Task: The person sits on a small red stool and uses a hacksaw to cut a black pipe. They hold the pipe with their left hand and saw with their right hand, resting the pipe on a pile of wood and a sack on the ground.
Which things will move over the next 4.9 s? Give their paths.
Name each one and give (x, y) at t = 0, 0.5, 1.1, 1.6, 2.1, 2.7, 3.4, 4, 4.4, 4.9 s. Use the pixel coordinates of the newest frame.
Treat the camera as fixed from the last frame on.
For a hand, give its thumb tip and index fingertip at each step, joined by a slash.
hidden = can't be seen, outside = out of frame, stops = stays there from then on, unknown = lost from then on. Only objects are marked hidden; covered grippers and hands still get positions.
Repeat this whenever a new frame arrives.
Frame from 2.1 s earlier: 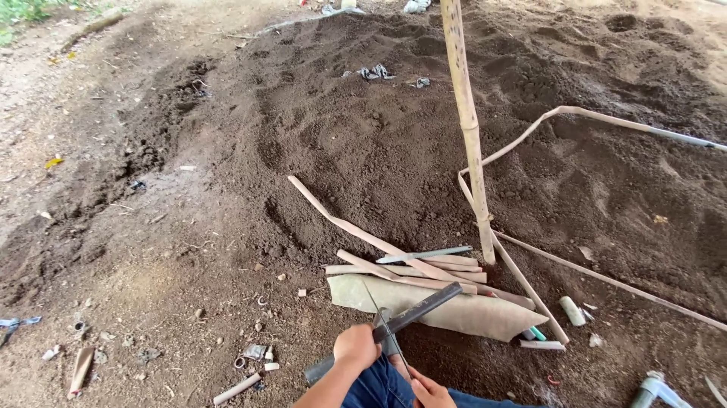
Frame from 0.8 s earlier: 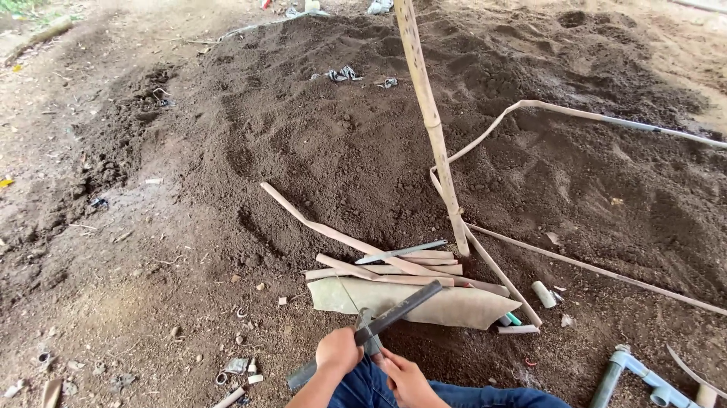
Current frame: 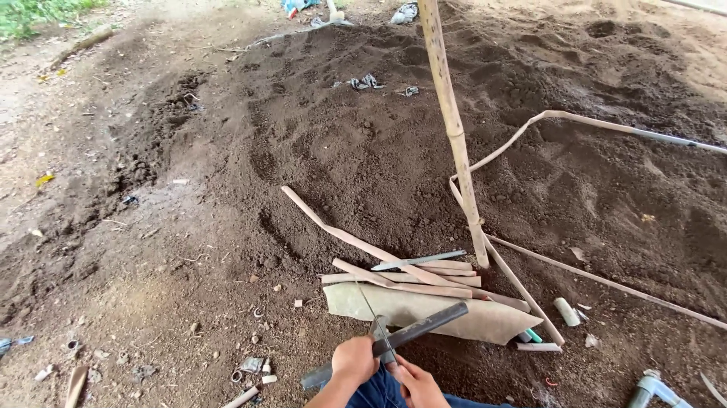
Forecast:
right hand: (400, 369)/(395, 357) (395, 363)/(389, 352) (395, 368)/(392, 363) (402, 377)/(398, 367) (408, 382)/(403, 373) (410, 385)/(404, 375) (401, 358)/(393, 349) (399, 364)/(394, 353) (397, 355)/(390, 344) (393, 363)/(390, 354)

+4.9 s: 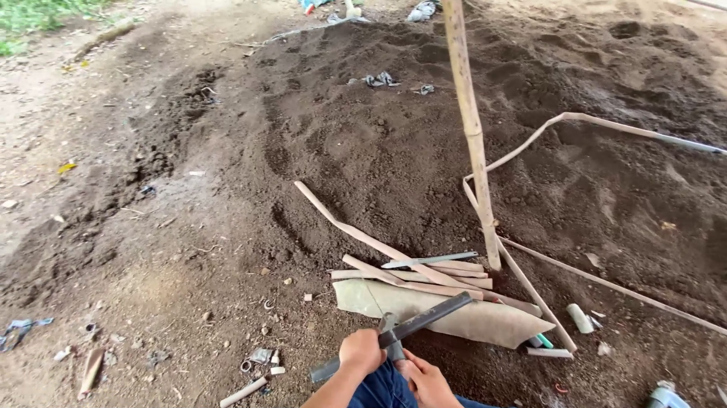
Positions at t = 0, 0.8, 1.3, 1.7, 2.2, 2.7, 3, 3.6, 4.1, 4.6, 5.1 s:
hacksaw: (390, 326) (389, 331) (389, 333) (394, 338) (391, 336) (396, 340) (394, 334) (396, 339) stops
right hand: (403, 363)/(400, 354) (409, 372)/(406, 362) (402, 365)/(399, 358) (415, 380)/(409, 368) (412, 375)/(407, 363) (417, 383)/(411, 371) (411, 373)/(408, 363) (422, 385)/(415, 374) (418, 384)/(412, 374) (419, 392)/(414, 380) (421, 390)/(414, 380)

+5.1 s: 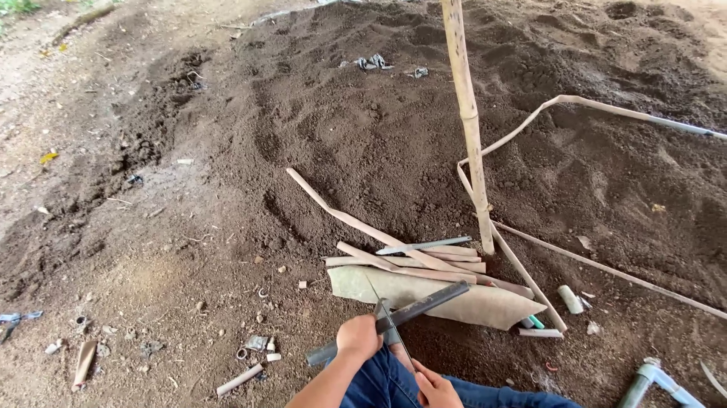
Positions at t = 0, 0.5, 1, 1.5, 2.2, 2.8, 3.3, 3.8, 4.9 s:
black pipe: (390, 322) (393, 321) (392, 316) (390, 319) (411, 319) (384, 314) (373, 320) stops
hacksaw: (394, 326) (396, 322) (398, 324) (392, 328) (420, 331) (409, 337) (410, 324) (378, 339) (376, 334)
left hand: (373, 336)/(371, 333) (378, 329)/(373, 328) (380, 322)/(377, 325) (376, 322)/(372, 328) (399, 331)/(399, 326) (382, 325)/(373, 308) (361, 333)/(351, 327) (354, 335)/(344, 333) (356, 337)/(349, 334)
right hand: (419, 373)/(412, 364) (422, 370)/(413, 359) (421, 371)/(415, 361) (419, 376)/(410, 360) (433, 359)/(425, 344) (424, 376)/(415, 357) (427, 383)/(426, 362) (414, 401)/(402, 365) (411, 404)/(394, 366)

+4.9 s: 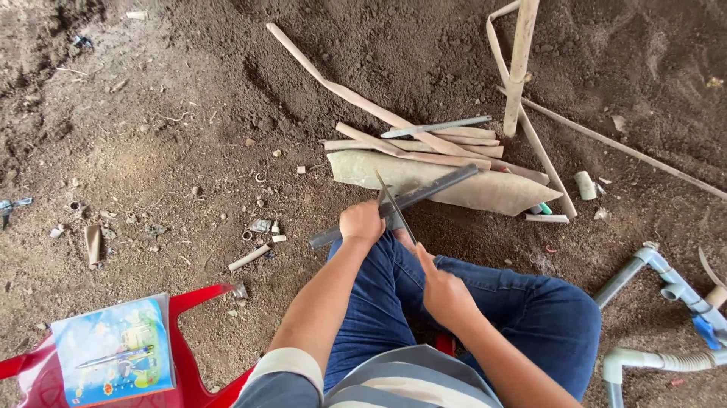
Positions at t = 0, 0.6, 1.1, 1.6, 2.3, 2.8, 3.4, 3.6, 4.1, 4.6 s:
hacksaw: (400, 215) (407, 208) (410, 210) (406, 202) (403, 197) (404, 199) (410, 212) (406, 203) stops
left hand: (378, 217)/(371, 213) (385, 209)/(379, 211) (388, 210)/(382, 212) (387, 209)/(381, 209) (389, 211)/(382, 212) (390, 212)/(383, 214) (388, 211)/(382, 212) (388, 212)/(383, 211) (389, 211)/(383, 210) (393, 206)/(383, 203)
right hand: (430, 278)/(416, 245) (434, 272)/(431, 236) (430, 279)/(432, 239) (424, 270)/(413, 228) (416, 261)/(420, 220) (420, 271)/(422, 223) (422, 288)/(432, 243) (420, 269)/(424, 225) (422, 267)/(423, 221) (425, 275)/(431, 229)

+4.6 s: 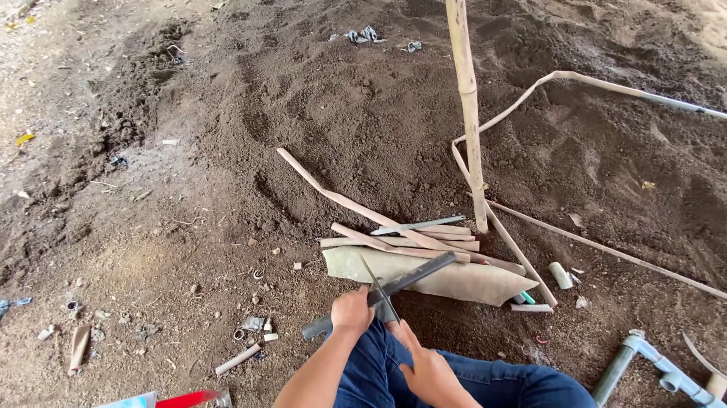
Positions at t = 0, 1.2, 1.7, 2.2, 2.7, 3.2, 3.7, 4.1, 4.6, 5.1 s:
black pipe: (381, 294) (364, 297) (363, 296) (363, 297) (364, 296) (365, 298) (369, 299) stops
hacksaw: (385, 297) (369, 307) (369, 307) (368, 308) (370, 309) (368, 303) (373, 303) (373, 295) stops
left hand: (371, 300)/(361, 298) (350, 309)/(347, 309) (349, 309)/(347, 308) (350, 310)/(346, 309) (350, 310)/(349, 306) (351, 310)/(349, 307) (359, 310)/(353, 311) (361, 305)/(357, 310) stops
right hand: (407, 370)/(408, 321) (395, 380)/(389, 335) (398, 378)/(390, 334) (397, 369)/(386, 332) (400, 376)/(388, 339) (399, 372)/(388, 330) (404, 376)/(392, 328) (400, 360)/(394, 318) (401, 360)/(397, 317) (403, 364)/(399, 321)

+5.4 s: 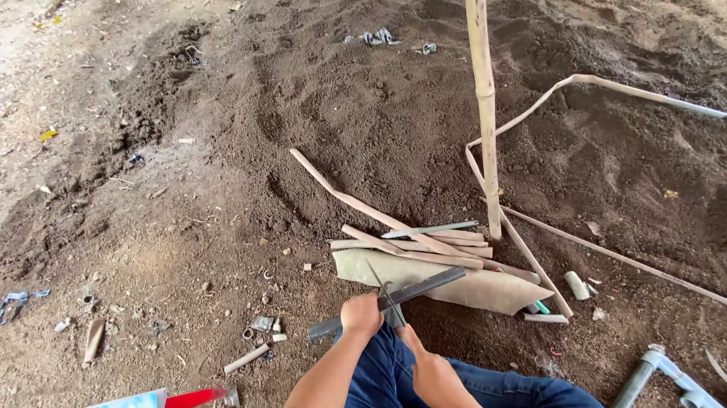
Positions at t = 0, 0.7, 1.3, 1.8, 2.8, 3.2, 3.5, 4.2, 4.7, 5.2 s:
black pipe: (387, 301) (389, 302) (391, 305) (402, 308) (399, 306) (395, 303) (398, 300) (393, 306) stops
right hand: (421, 372)/(412, 328) (417, 376)/(413, 329) (421, 389)/(421, 349) (426, 378)/(424, 334) (427, 377)/(412, 328) (427, 382)/(423, 332) (419, 370)/(419, 323) (418, 375)/(417, 328) (415, 373)/(404, 322) (415, 372)/(405, 326)

